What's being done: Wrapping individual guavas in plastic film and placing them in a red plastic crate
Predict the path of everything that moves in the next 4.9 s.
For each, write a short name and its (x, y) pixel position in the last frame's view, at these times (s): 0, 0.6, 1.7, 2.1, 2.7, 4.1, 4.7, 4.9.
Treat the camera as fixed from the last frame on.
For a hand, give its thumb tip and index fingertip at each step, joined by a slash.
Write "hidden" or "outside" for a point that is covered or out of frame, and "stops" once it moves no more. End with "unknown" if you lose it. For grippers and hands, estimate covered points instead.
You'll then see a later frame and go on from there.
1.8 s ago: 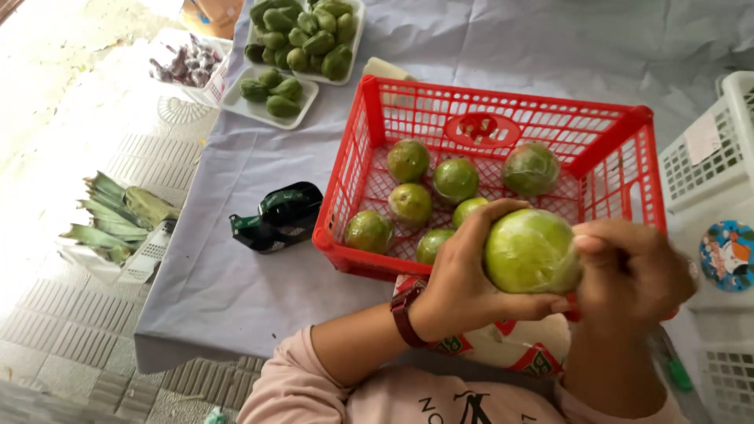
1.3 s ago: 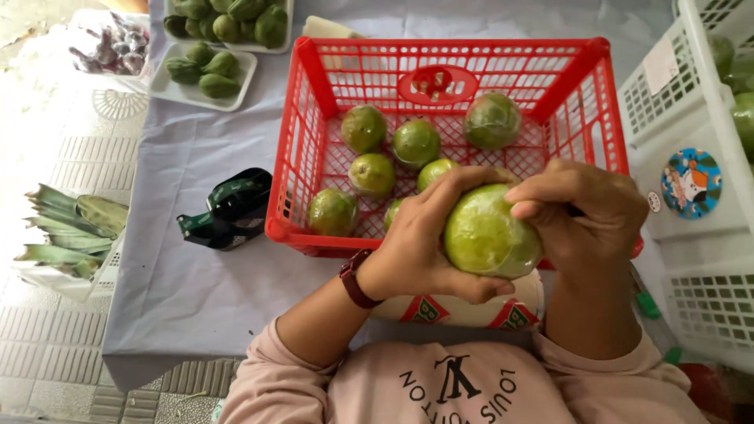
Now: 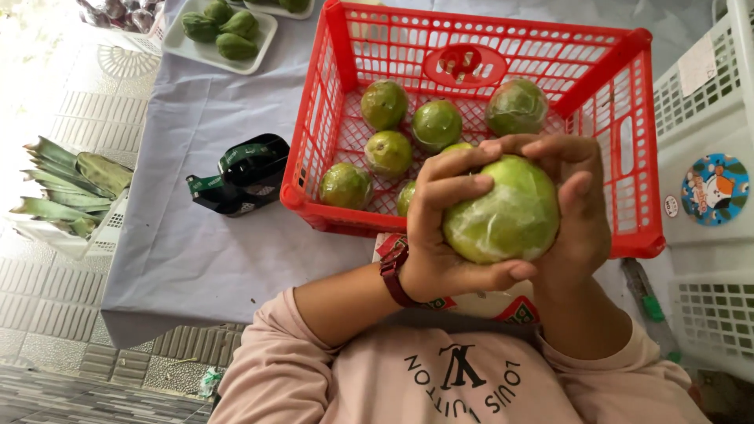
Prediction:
green guava in plastic film: (502, 212) (503, 210) (551, 133) (555, 139) (553, 136) (567, 138) stops
left hand: (528, 272)/(483, 184) (483, 239)/(498, 203) (322, 222)/(312, 203) (336, 207)/(330, 187) (355, 182)/(345, 162) (394, 158)/(377, 142) (434, 147)/(428, 127) (467, 154)/(483, 125)
right hand: (581, 182)/(536, 157) (538, 202)/(502, 146) (539, 173)/(530, 114) (553, 179)/(531, 121) (545, 171)/(530, 112) (723, 127)/outside outside (684, 76)/outside

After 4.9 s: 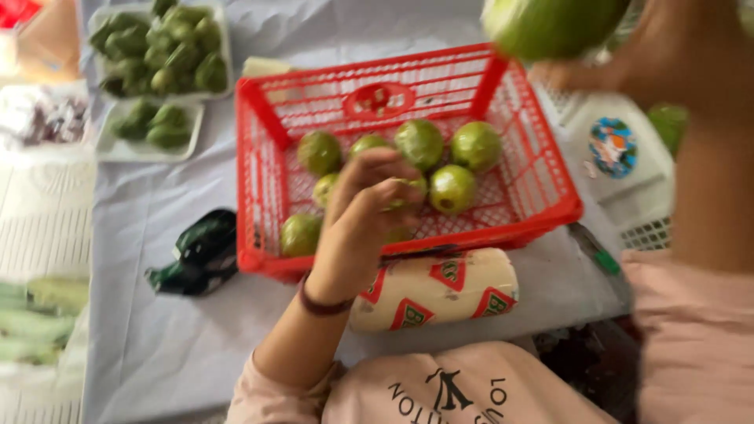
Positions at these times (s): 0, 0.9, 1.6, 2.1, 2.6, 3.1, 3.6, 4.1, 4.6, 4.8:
green guava in plastic film: (554, 19) (397, 173) (392, 182) (392, 183) (393, 186) (403, 196) (418, 203) (431, 216) (453, 230) (455, 236)
left hand: (387, 185)/(394, 157) (363, 161)/(407, 149) (372, 180)/(386, 154) (393, 209)/(369, 150) (417, 221)/(366, 155) (372, 193)/(398, 167) (390, 188)/(422, 176) (404, 190)/(438, 181) (440, 212)/(464, 193) (452, 229)/(465, 196)
right hand: (541, 75)/(596, 23) (437, 188)/(432, 179) (477, 197)/(489, 155) (517, 183)/(543, 152) (485, 177)/(483, 183) (496, 248)/(471, 204) (514, 240)/(493, 243) (530, 237)/(524, 233) (574, 207)/(595, 225) (540, 209)/(554, 217)

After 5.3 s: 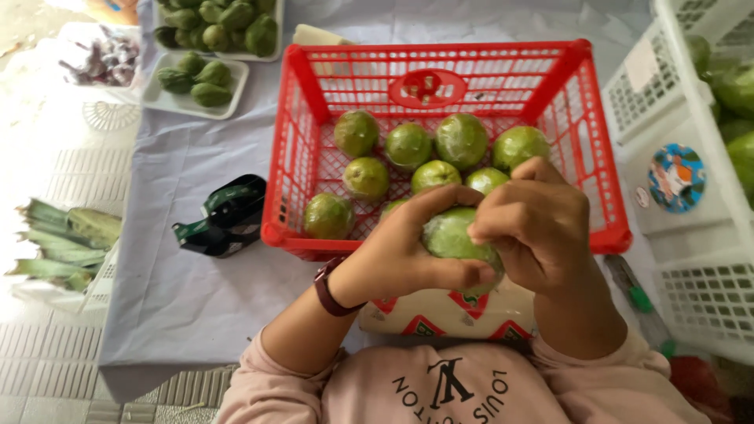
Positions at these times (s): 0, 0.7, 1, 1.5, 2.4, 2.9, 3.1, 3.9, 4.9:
green guava in plastic film: (463, 245) (475, 235) (442, 189) (467, 166) (444, 189) (454, 195) (450, 194) (463, 209) (472, 215)
left hand: (490, 277)/(487, 209) (498, 282)/(467, 158) (468, 235)/(393, 128) (478, 235)/(435, 114) (438, 179)/(452, 144) (458, 196)/(454, 149) (460, 198)/(448, 146) (475, 222)/(463, 162) (501, 263)/(473, 179)
right hand: (490, 233)/(475, 232) (501, 190)/(515, 120) (470, 234)/(451, 141) (486, 232)/(491, 112) (511, 186)/(513, 161) (521, 182)/(517, 187) (506, 193)/(504, 187) (575, 177)/(588, 168) (601, 210)/(587, 207)

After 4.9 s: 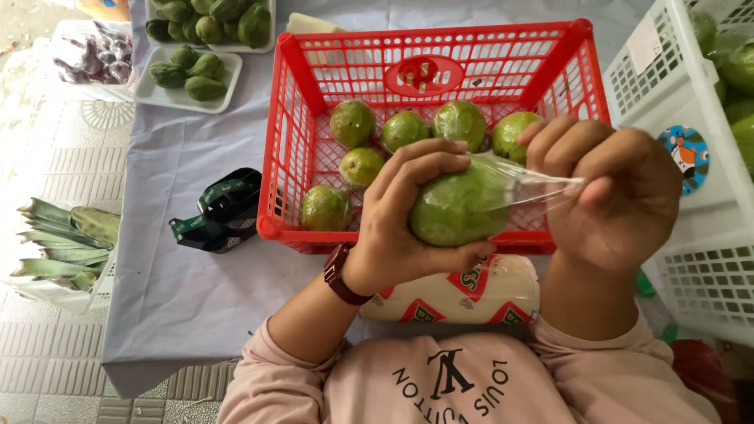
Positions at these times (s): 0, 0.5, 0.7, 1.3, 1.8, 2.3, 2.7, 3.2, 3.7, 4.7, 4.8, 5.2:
green guava in plastic film: (461, 200) (492, 251) (495, 262) (501, 227) (475, 212) (468, 225) (471, 239) (482, 207) (494, 231) (423, 205) (427, 209) (398, 204)
left hand: (491, 248)/(461, 163) (508, 303)/(513, 228) (507, 317)/(516, 246) (440, 220)/(473, 190) (474, 226)/(478, 164) (479, 259)/(483, 177) (491, 301)/(491, 192) (483, 290)/(476, 156) (516, 294)/(479, 177) (435, 204)/(447, 151) (416, 182)/(454, 155) (385, 195)/(416, 141)
right hand: (591, 191)/(579, 188) (612, 204)/(594, 195) (577, 197)/(559, 193) (621, 222)/(611, 210) (542, 204)/(543, 199) (493, 206)/(485, 196) (486, 203)/(497, 149) (530, 156)/(485, 143) (544, 263)/(537, 182) (422, 271)/(433, 162) (416, 264)/(425, 169) (448, 198)/(406, 169)

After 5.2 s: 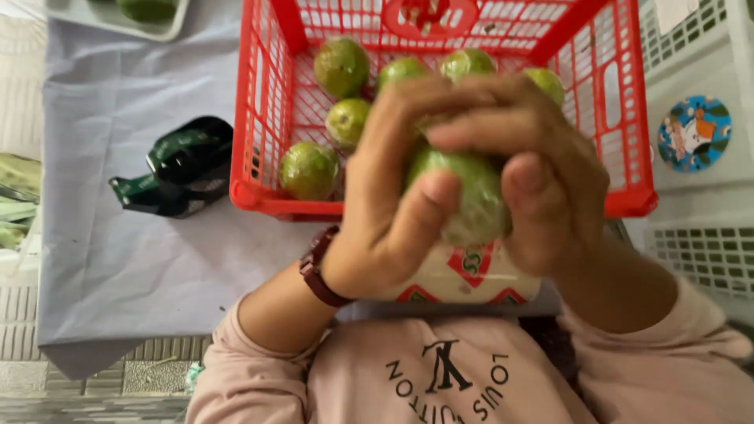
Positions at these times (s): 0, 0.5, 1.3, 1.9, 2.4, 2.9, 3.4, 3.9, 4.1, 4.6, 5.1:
green guava in plastic film: (459, 194) (534, 69) (548, 166) (540, 170) (524, 169) (547, 193) stops
green guava in plastic film: hidden hidden hidden outside outside outside outside outside hidden (475, 133) (516, 125)
left hand: (439, 179)/(464, 100) (215, 195)/(200, 200) (104, 245)/(156, 175) (216, 196)/(198, 98) (240, 175)/(210, 88) (278, 161)/(246, 81) (373, 162)/(357, 100) (465, 156)/(473, 95) (450, 144)/(475, 85) (418, 115)/(443, 90) (440, 130)/(440, 88)
right hand: (522, 186)/(444, 138) (519, 130)/(528, 42) (547, 206)/(529, 152) (542, 206)/(513, 120) (522, 196)/(502, 117) outside (720, 64)/(752, 8) outside (610, 68)/outside (554, 154)/(567, 107) (535, 141)/(537, 144)

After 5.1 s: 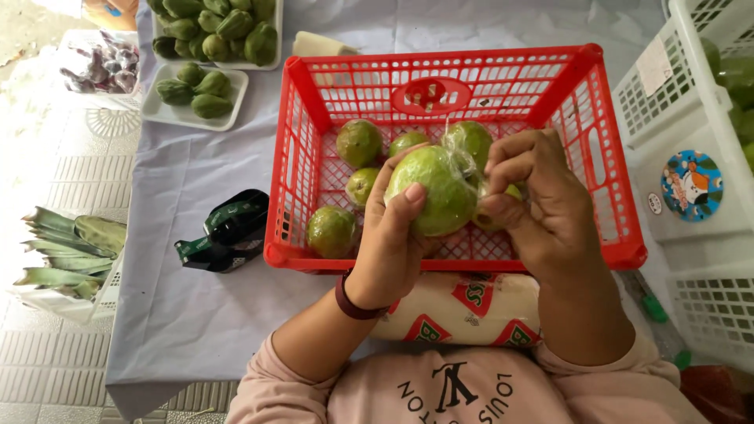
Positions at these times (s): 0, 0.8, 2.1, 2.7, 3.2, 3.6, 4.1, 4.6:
green guava in plastic film: (432, 191) (443, 207) (463, 203) (487, 207) (467, 203) (471, 219) (456, 220) (461, 218)
left hand: (419, 188)/(424, 154) (445, 245)/(422, 160) (483, 239)/(464, 213) (421, 192)/(485, 189) (474, 244)/(452, 164) (489, 273)/(467, 169) (500, 265)/(447, 191) (502, 263)/(452, 190)
right hand: (489, 195)/(495, 196) (514, 194)/(528, 175) (529, 198)/(505, 167) (542, 196)/(528, 200) (602, 187)/(595, 189) (601, 219)/(597, 208) (585, 282)/(547, 212) (566, 233)/(556, 232)

